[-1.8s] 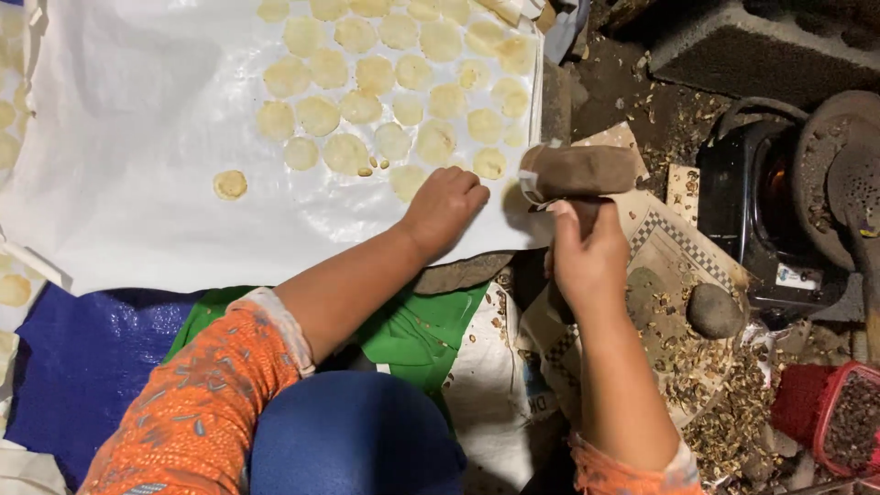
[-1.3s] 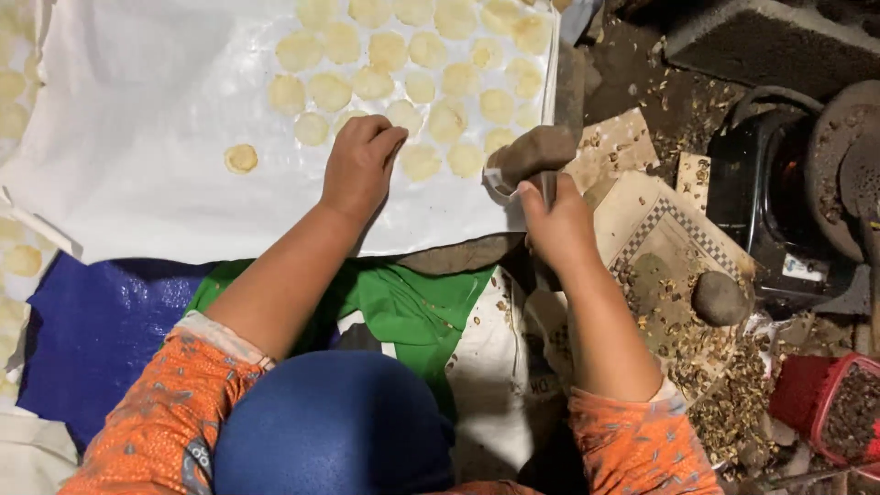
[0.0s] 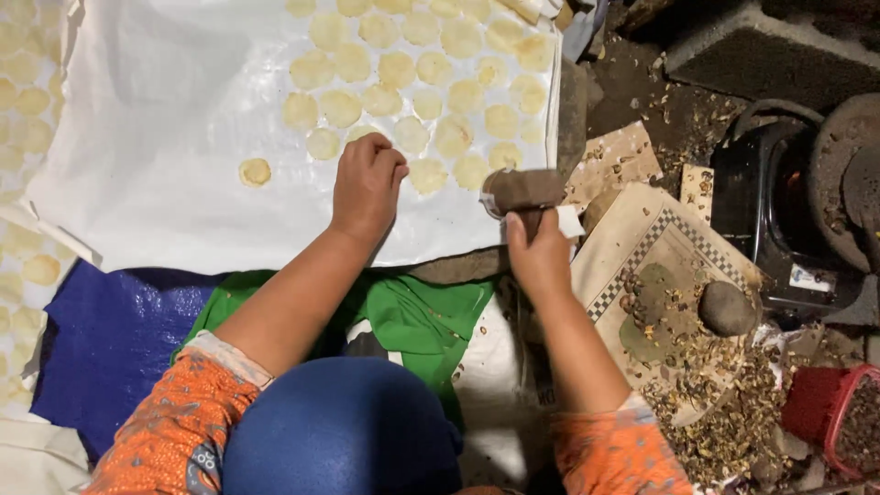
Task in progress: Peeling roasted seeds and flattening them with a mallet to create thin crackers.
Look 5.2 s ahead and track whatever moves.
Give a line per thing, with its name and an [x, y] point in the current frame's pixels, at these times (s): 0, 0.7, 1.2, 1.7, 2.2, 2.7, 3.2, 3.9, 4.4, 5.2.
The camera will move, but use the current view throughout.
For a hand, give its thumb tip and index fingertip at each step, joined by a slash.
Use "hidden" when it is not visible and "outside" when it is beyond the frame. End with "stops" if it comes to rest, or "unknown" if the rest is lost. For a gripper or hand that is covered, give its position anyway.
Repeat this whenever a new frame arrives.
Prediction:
brown mallet: [525, 201] [556, 229] [635, 237] [579, 215] [605, 68] [525, 80] [591, 126] stops
white plastic sheet with flattened crackers: [305, 129] [305, 129] [305, 129] [321, 110] [299, 51] [305, 31] [365, 29] stops
slotted spatula with wooden handle: [872, 227] [872, 227] [872, 227] [872, 227] [872, 227] [872, 227] outside outside outside outside
left hand: [411, 167]/[400, 165] [429, 188]/[427, 174] [504, 217]/[515, 191] [370, 75]/[352, 37] [414, 62]/[401, 1] [406, 70]/outside [324, 303]/[356, 238] [414, 358]/[458, 297] [427, 354]/[452, 299] [414, 346]/[441, 295]
right hand: [507, 217]/[531, 223] [522, 242]/[545, 251] [580, 249]/[574, 262] [551, 239]/[564, 222] [605, 128]/[616, 134] [518, 131]/[545, 116] [797, 274]/[837, 277] [838, 322]/[838, 310] [796, 295]/[808, 283] [804, 311]/[827, 295]

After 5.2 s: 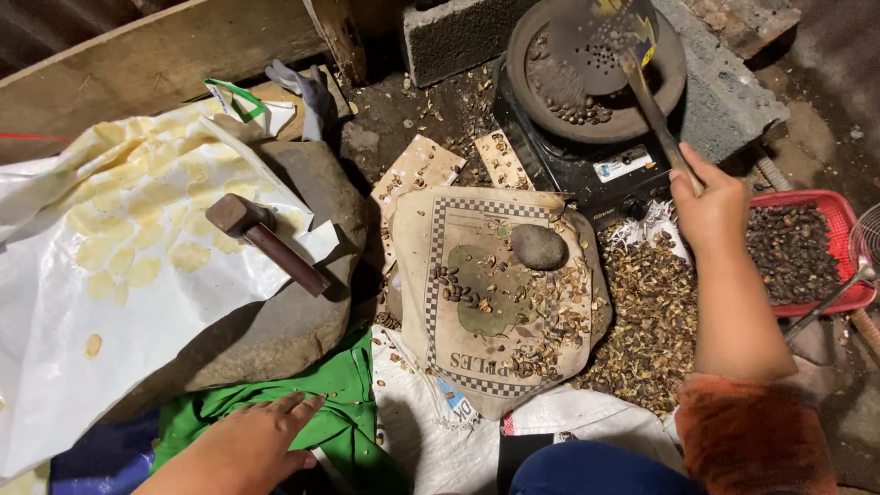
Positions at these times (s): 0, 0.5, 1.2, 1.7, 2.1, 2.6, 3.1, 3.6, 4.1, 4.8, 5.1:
slotted spatula with wooden handle: [635, 76] [590, 105] [570, 145] stops
round grey stone: [538, 246] [538, 246] [538, 246] [508, 272] [481, 270] [493, 277] [487, 267] [473, 266] [482, 261] [489, 277] [491, 278]
left hand: [309, 460]/[322, 399] [325, 463]/[344, 401] [479, 307]/[480, 282] [492, 287]/[485, 278] [475, 279]/[475, 266] [489, 283]/[484, 276] [472, 276]/[471, 264] [469, 276]/[467, 261] [467, 278]/[465, 267] [475, 286]/[471, 265] [482, 296]/[473, 286]
right hand: [681, 178]/[687, 150] [631, 166]/[639, 152] [562, 283]/[567, 266] [519, 286]/[528, 256] [496, 285]/[506, 254] [507, 291]/[515, 266] [496, 279]/[509, 253] [482, 285]/[487, 258] [495, 270]/[502, 247] [508, 287]/[511, 259] [507, 288]/[511, 262]

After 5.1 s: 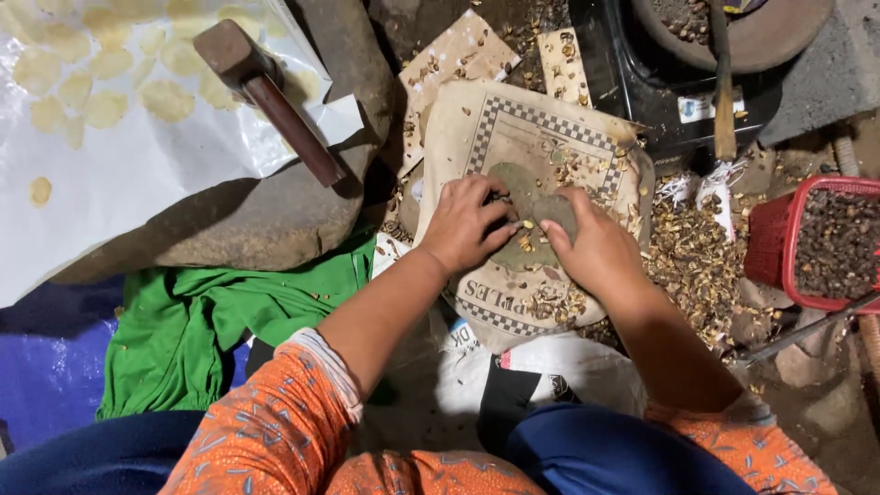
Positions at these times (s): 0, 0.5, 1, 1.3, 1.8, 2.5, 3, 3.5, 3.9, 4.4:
round grey stone: [555, 217] [549, 195] [536, 213] [540, 196] [543, 206] [545, 192] [542, 208] [542, 197] [539, 216] [541, 193]
left hand: [516, 229]/[508, 216] [508, 201]/[514, 189] [503, 200]/[502, 193] [513, 205]/[512, 196] [502, 202]/[504, 190] [505, 206]/[509, 188] [508, 206]/[504, 196] [495, 207]/[503, 190] [514, 207]/[507, 197] [508, 209]/[507, 189]
right hand: [551, 228]/[560, 198] [544, 199]/[557, 176] [529, 219]/[536, 193] [531, 211]/[545, 174] [532, 215]/[548, 183] [536, 204]/[551, 174] [540, 222]/[550, 192] [524, 208]/[545, 179] [537, 227]/[544, 197] [537, 204]/[555, 178]

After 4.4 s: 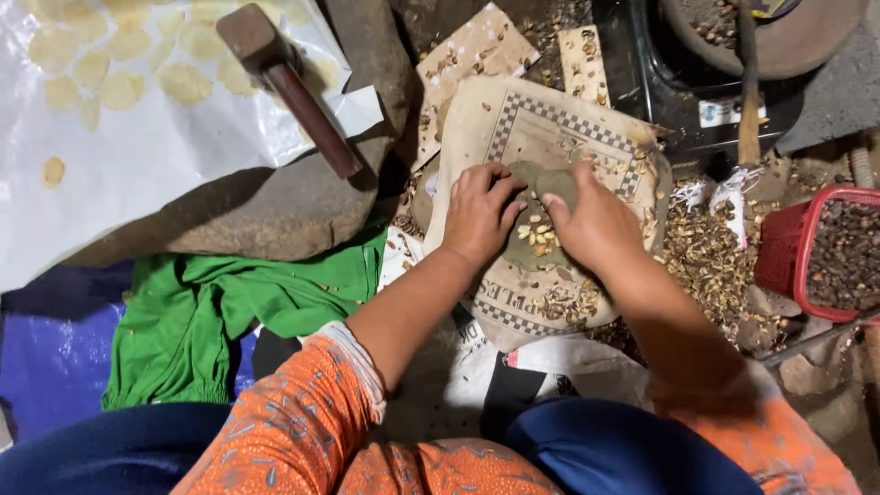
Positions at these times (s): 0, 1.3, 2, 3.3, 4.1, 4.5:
round grey stone: [555, 190] [618, 169] stops
handful of pale seed kernels: [538, 235] [538, 235] [540, 230] [527, 235] [476, 230] [492, 240]
left hand: [521, 205]/[521, 185] [518, 237]/[515, 227] [535, 242]/[539, 220] [510, 238]/[529, 212] [472, 196]/[498, 193] [512, 223]/[530, 193]
right hand: [551, 201]/[570, 176] [564, 247]/[568, 236] [548, 232]/[547, 227] [541, 242]/[535, 234] [538, 218]/[543, 210] [560, 220]/[549, 208]

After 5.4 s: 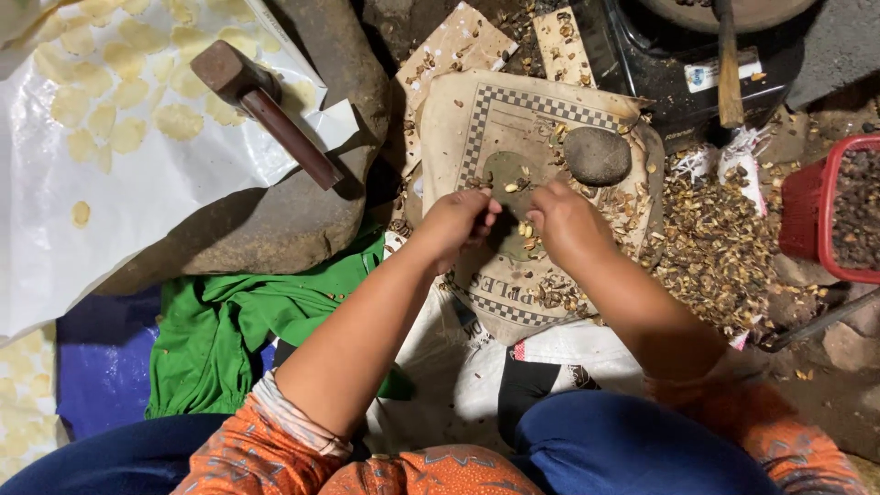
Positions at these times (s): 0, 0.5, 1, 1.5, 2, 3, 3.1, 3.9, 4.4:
brown mallet: [257, 103] [257, 103] [257, 103] [257, 103] [257, 103] [284, 123] [192, 116] [208, 120] [289, 136]
beige cloth with checkered border: [525, 198] [525, 198] [525, 198] [525, 198] [446, 252] [328, 197] stops
handful of pale seed kernels: [480, 210] [571, 210] [571, 217] [504, 220] [144, 105] [290, 162] [305, 167] hidden hidden
left hand: [485, 190]/[496, 208] [515, 188]/[523, 180] [503, 187]/[513, 198] [504, 197]/[523, 190] [114, 69]/[142, 55] [307, 169]/[303, 164] [307, 168]/[297, 163] [308, 170]/[293, 167] [267, 170]/[258, 165]
right hand: [534, 217]/[536, 212] [561, 223]/[551, 212] [554, 228]/[548, 218] [564, 201]/[555, 186] [410, 177]/[415, 160] [310, 156]/[351, 142] [249, 136]/[278, 143] [245, 153]/[282, 142] [309, 166]/[347, 149]

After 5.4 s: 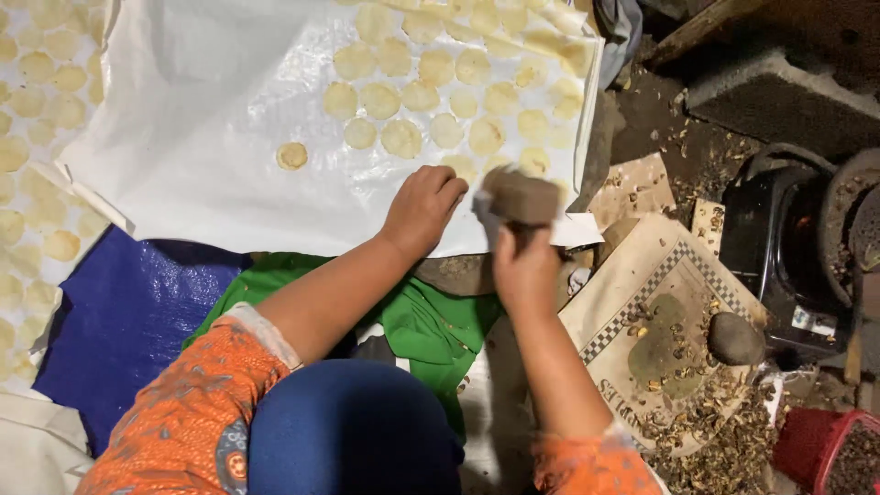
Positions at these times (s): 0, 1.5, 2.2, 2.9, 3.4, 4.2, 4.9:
brown mallet: [521, 209] [595, 177] [528, 169] [478, 153] [500, 164] [565, 159] [450, 164]
left hand: [463, 194]/[462, 189] [482, 198]/[475, 195] [436, 184]/[430, 175] [409, 154]/[409, 150] [410, 136]/[416, 130] [439, 174]/[442, 135] [406, 186]/[403, 179]
right hand: [499, 231]/[525, 237] [564, 203]/[581, 201] [516, 194]/[545, 198] [462, 189]/[488, 197] [484, 191]/[517, 189] [510, 193]/[525, 201] [442, 191]/[474, 186]

